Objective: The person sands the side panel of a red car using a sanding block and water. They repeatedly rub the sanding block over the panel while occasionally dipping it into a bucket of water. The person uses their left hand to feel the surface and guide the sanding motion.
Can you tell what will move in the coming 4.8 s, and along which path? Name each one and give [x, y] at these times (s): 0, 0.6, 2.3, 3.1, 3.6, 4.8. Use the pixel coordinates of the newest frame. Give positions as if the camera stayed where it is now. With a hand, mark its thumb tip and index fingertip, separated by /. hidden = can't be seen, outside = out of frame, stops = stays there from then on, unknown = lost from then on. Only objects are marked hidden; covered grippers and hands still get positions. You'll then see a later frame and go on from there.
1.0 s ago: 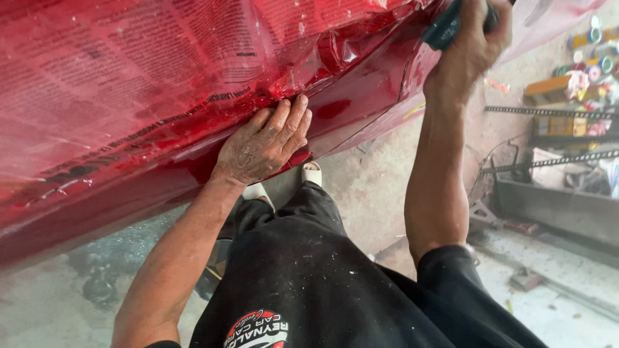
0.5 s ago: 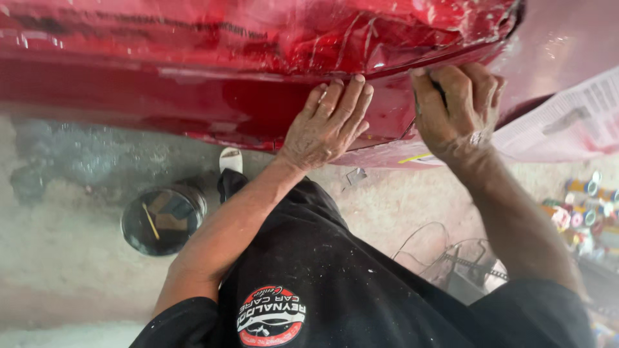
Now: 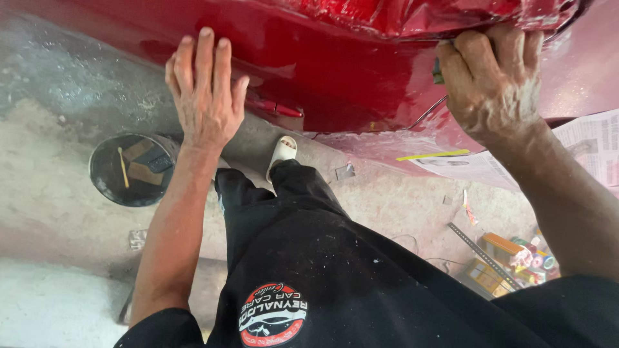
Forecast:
sanding block wrapped in blue-grey sandpaper: [441, 71] [371, 56] hidden [281, 93] [239, 83] [231, 50]
left hand: [246, 82]/[225, 47] [190, 191]/[173, 180] [188, 209]/[172, 205] [263, 99]/[248, 68] [251, 158]/[237, 135] [224, 159]/[206, 144]
right hand: [454, 64]/[455, 54] [376, 35]/[373, 29] outside [278, 89]/[275, 78] [241, 73]/[227, 64] [256, 42]/[242, 43]

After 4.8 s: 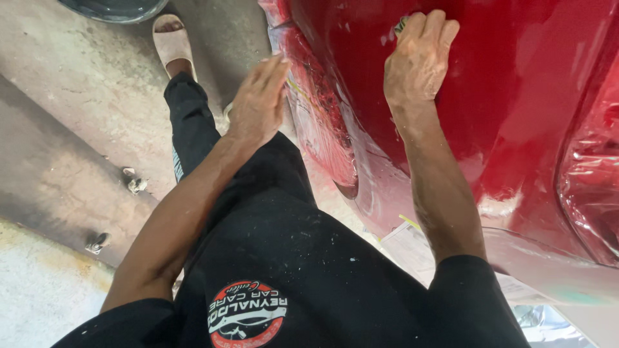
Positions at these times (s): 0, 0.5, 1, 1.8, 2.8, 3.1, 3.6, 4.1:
sanding block wrapped in blue-grey sandpaper: [402, 26] [411, 81] [437, 136] [370, 38] [380, 22] [374, 32] [375, 27] [373, 50]
left hand: [283, 91]/[287, 62] [381, 48]/[393, 19] [393, 73]/[394, 42] [375, 44]/[375, 38] [383, 30]/[383, 12] [381, 39]/[382, 24] [379, 27]/[378, 10] [379, 42]/[379, 27]
right hand: [427, 50]/[419, 37] [420, 74]/[419, 63] [429, 126]/[434, 120] [504, 160]/[536, 139] [517, 149]/[532, 136] [512, 152]/[528, 139] [499, 141]/[517, 130] [501, 141]/[519, 130]

